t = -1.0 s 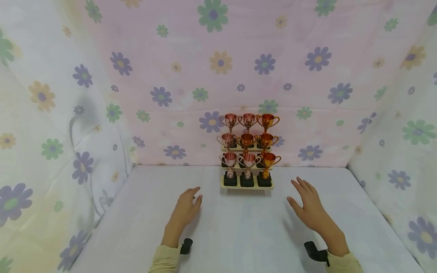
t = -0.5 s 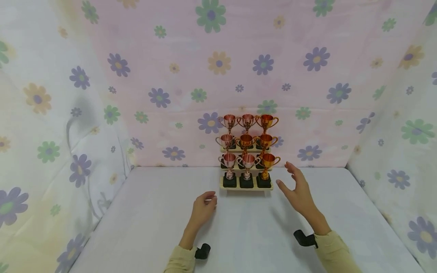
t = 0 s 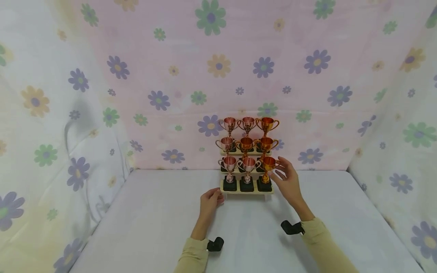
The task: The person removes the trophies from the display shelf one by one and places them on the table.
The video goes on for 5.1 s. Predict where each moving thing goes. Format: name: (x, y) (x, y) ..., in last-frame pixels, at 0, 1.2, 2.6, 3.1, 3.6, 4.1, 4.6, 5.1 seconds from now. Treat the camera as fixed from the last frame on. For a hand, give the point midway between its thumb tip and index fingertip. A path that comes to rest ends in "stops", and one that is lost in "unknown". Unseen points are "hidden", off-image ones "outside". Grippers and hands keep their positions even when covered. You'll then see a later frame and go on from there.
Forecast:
small gold trophy: (267, 172) (267, 172) (275, 179) (291, 178) (296, 170) (290, 166) (286, 165) (286, 165)
right hand: (268, 164) (264, 163) (275, 170) (293, 171) (297, 163) (289, 158) stops

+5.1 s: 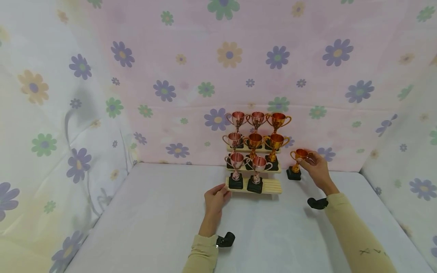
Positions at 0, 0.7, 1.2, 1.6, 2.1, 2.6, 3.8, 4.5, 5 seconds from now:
small rose-pink trophy: (257, 173) (257, 173) (257, 173) (257, 173) (257, 173) (257, 173) (262, 175) (278, 181) (301, 188)
right hand: (296, 155) (297, 164) (290, 198) (275, 192) (260, 169) (255, 162) (259, 166) (277, 173) (301, 181)

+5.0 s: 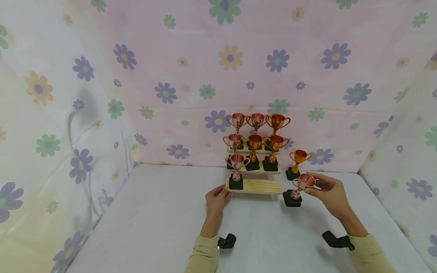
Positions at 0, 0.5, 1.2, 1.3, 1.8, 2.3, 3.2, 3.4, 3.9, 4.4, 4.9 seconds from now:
small rose-pink trophy: (300, 189) (319, 187) (323, 174) (322, 172) (319, 168) stops
right hand: (301, 182) (319, 180) (322, 168) (322, 166) (317, 160) (316, 158) (318, 163) (319, 172) (303, 202) (266, 184) (250, 170)

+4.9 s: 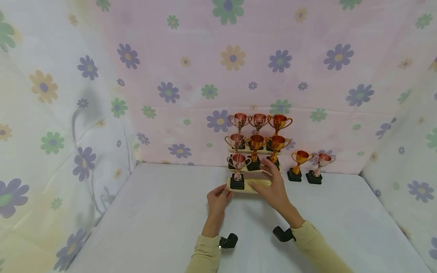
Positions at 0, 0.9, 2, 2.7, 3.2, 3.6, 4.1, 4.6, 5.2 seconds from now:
small rose-pink trophy: (238, 171) (238, 169) (240, 171) (261, 183) (291, 196) (309, 201) (331, 198) (340, 186) (344, 174)
right hand: (251, 170) (238, 159) (236, 162) (258, 176) (289, 190) (309, 195) (332, 194) (340, 181) (343, 168)

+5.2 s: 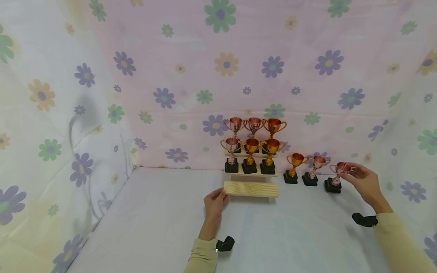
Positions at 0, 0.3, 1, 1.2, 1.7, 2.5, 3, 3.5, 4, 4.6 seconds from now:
left hand: (220, 190) (220, 190) (220, 191) (220, 190) (220, 190) (221, 191) (221, 190) (221, 190) (218, 189) (215, 151)
right hand: (337, 170) (337, 168) (333, 166) (335, 166) (335, 167) (315, 201) (278, 191) (272, 192) stops

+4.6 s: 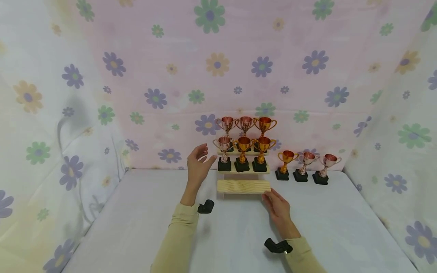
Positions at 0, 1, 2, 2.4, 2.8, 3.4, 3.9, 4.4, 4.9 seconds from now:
small rose-pink trophy: (224, 152) (224, 152) (205, 164) stops
left hand: (208, 150) (223, 142) (202, 156) (206, 155) (202, 155) (202, 155) (201, 157) (193, 159) (228, 150)

